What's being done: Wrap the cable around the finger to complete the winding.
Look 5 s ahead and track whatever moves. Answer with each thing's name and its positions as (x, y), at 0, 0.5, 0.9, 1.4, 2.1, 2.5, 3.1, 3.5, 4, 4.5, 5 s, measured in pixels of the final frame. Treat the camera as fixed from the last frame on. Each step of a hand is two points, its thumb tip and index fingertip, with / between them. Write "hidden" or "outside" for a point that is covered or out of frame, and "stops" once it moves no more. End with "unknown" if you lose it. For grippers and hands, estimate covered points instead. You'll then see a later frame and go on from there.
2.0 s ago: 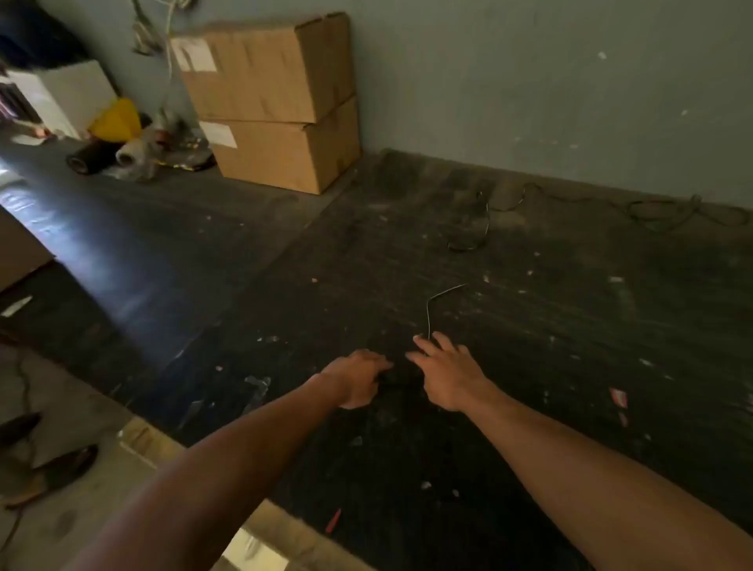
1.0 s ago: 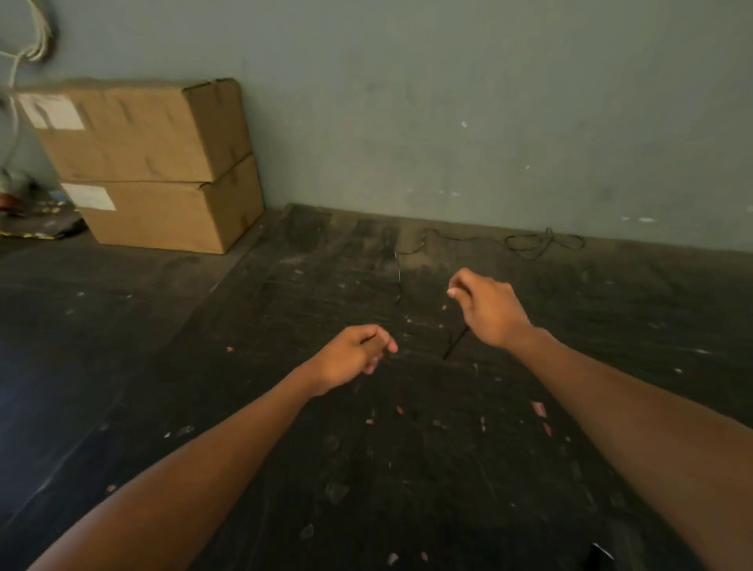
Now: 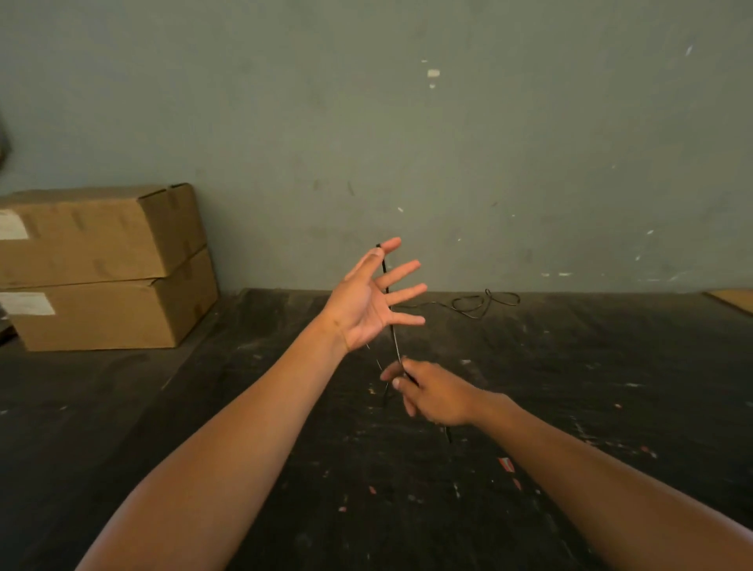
thin black cable: (398, 347) (447, 374) (451, 334) (435, 312) (394, 317) (428, 331) (424, 321) (414, 313) (399, 332) (416, 351) (417, 330)
left hand: (384, 254)/(405, 245) (405, 293)/(420, 290) (414, 325)/(441, 323) (432, 275)/(462, 269) (396, 281)/(414, 270) (425, 309)/(446, 306) (432, 289)/(464, 285) (421, 271)/(448, 259) (403, 301)/(425, 292) (428, 331)/(453, 332) (435, 302)/(466, 301)
right hand: (394, 378)/(383, 379) (415, 361)/(411, 368) (434, 268)/(431, 282) (458, 321)/(453, 337) (399, 360)/(403, 381) (429, 271)/(433, 273) (449, 329)/(440, 343) (398, 403)/(385, 411) (420, 339)/(422, 360) (437, 295)/(437, 291) (422, 366)/(413, 382)

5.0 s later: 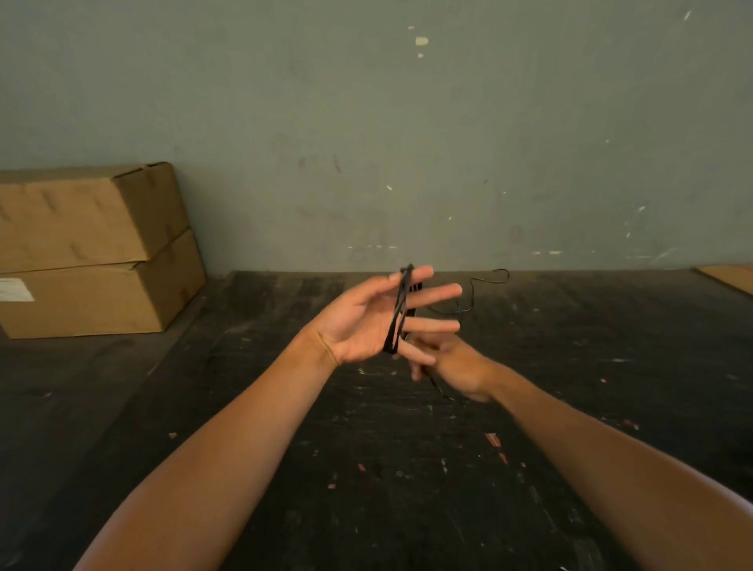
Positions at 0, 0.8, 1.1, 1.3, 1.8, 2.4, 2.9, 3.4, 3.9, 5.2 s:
thin black cable: (401, 310) (382, 316) (390, 330) (395, 332) (405, 304) (390, 286) (377, 292) (397, 318) (406, 316) (388, 322)
left hand: (416, 280)/(448, 279) (393, 288)/(418, 283) (400, 305)/(425, 302) (405, 307)/(433, 304) (421, 278)/(457, 276) (391, 249)/(423, 248) (374, 258)/(401, 254) (402, 289)/(427, 290) (415, 287)/(448, 285) (396, 291)/(419, 292)
right hand: (407, 346)/(398, 362) (388, 342)/(396, 361) (406, 280)/(414, 290) (416, 272)/(420, 271) (419, 334)/(411, 349) (384, 361)/(371, 373) (378, 346)/(381, 364) (415, 265)/(420, 264) (433, 277)/(429, 287) (409, 274)/(415, 278)

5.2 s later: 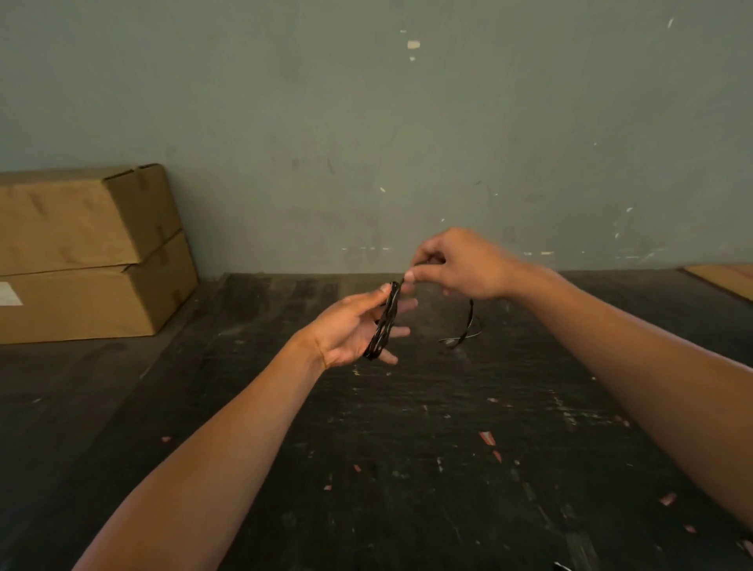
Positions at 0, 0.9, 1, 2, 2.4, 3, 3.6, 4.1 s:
thin black cable: (384, 321) (395, 290) (390, 285) (384, 318) (383, 314) (379, 269) (372, 296) (374, 327)
left hand: (391, 291)/(414, 292) (402, 257)/(438, 256) (396, 251)/(432, 247) (388, 288)/(413, 284) (391, 281)/(425, 279) (384, 233)/(419, 229) (373, 263)/(401, 260) (383, 299)/(411, 300)
right hand: (404, 274)/(410, 278) (397, 343)/(390, 360) (386, 348)/(378, 367) (403, 263)/(406, 279) (411, 262)/(413, 279) (380, 345)/(378, 368) (380, 302)/(389, 327) (398, 260)/(410, 267)

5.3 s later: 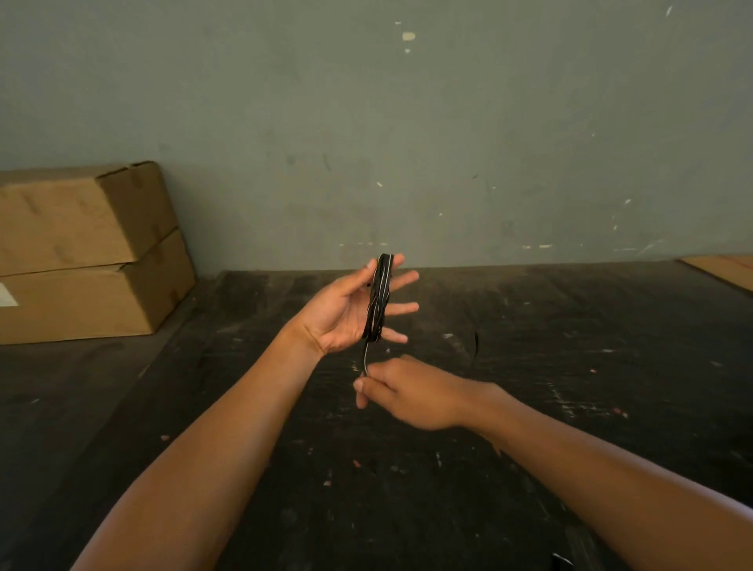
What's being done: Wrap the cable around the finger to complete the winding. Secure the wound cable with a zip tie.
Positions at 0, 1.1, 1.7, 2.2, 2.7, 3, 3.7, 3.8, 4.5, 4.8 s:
thin black cable: (379, 299) (385, 317) (386, 311) (409, 340) (416, 361) (438, 418) (477, 546) (476, 546) (457, 502) (456, 494)
small black cable tie: (561, 563) (561, 563) (561, 563) (561, 563) (561, 563) (561, 563) (560, 569) (556, 565) (467, 465) (458, 465)
left hand: (382, 263)/(413, 261) (376, 289)/(399, 293) (360, 288)/(372, 290) (382, 310)/(393, 314) (388, 336)/(400, 331) (423, 384)/(424, 386) (464, 507)/(467, 508) (462, 506)/(468, 507) (452, 457)/(456, 468) (449, 451)/(456, 463)
right hand: (355, 379)/(358, 403) (413, 276)/(410, 270) (409, 296)/(396, 274) (412, 308)/(405, 303) (432, 340)/(422, 332) (440, 388)/(453, 373) (548, 555)/(555, 545) (549, 570)/(554, 554) (468, 480)/(459, 446) (463, 462)/(456, 444)

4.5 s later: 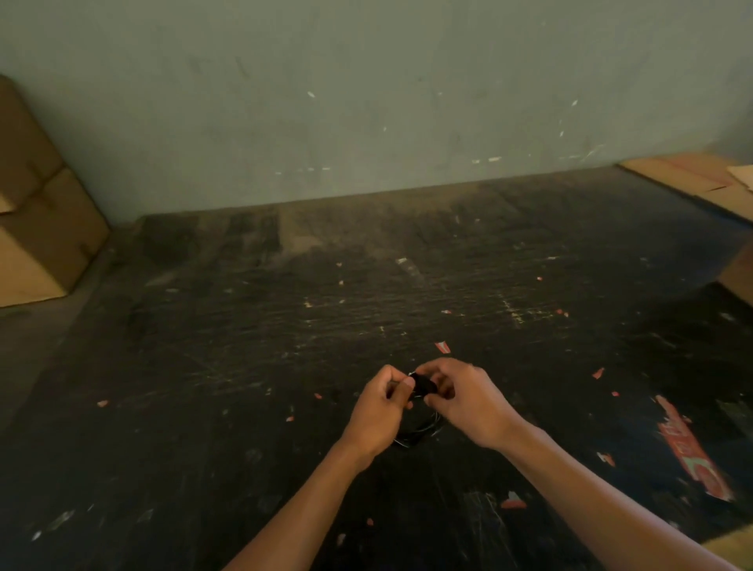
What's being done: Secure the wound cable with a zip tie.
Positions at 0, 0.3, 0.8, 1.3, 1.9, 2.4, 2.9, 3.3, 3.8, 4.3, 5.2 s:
thin black cable: (416, 418) (415, 412) (416, 413) (400, 396) (399, 380) (409, 382) (408, 382) (402, 394) (408, 396) (417, 417) (439, 373)
small black cable tie: (422, 385) (413, 386) (413, 377) (396, 364) (419, 389) (398, 362) (392, 360) (398, 370) (404, 379) (409, 387) (472, 377)
left hand: (410, 377)/(415, 387) (407, 373)/(414, 383) (402, 364)/(413, 374) (386, 352)/(392, 360) (373, 344)/(374, 343) (388, 354)/(381, 352) (388, 358)/(392, 368) (396, 369)/(398, 378) (403, 375)/(407, 385) (404, 374)/(412, 378) (425, 359)/(434, 357)
right hand: (426, 397)/(416, 366) (421, 381)/(413, 365) (421, 372)/(414, 371) (417, 353)/(416, 361) (411, 383)/(408, 379) (400, 381)/(396, 381) (404, 387)/(395, 382) (411, 383)/(407, 373) (413, 383)/(409, 374) (422, 379)/(413, 375) (494, 394)/(491, 384)

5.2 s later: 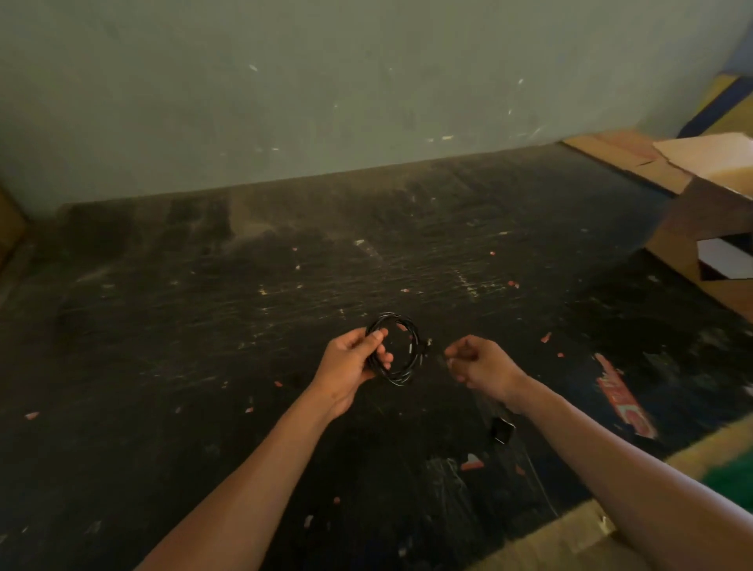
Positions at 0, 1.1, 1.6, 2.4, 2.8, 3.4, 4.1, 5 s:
thin black cable: (395, 348) (382, 368) (377, 367) (365, 364) (344, 353) (356, 348) (369, 361) (361, 371)
small black cable tie: (502, 431) (382, 342) (368, 349) (368, 350) (363, 358) (369, 368) (369, 363) (354, 341)
left hand: (381, 336)/(390, 333) (375, 339)/(387, 344) (368, 332)/(383, 339) (361, 337)/(373, 340) (337, 333)/(346, 333) (351, 331)/(360, 330) (352, 341)/(355, 333) (358, 354)/(354, 341)
right hand: (449, 364)/(446, 355) (391, 349)/(383, 335) (379, 345)/(369, 335) (378, 350)/(367, 341) (382, 356)/(373, 355) (372, 360)/(363, 366) (380, 370)/(378, 379) (373, 357)/(373, 352)

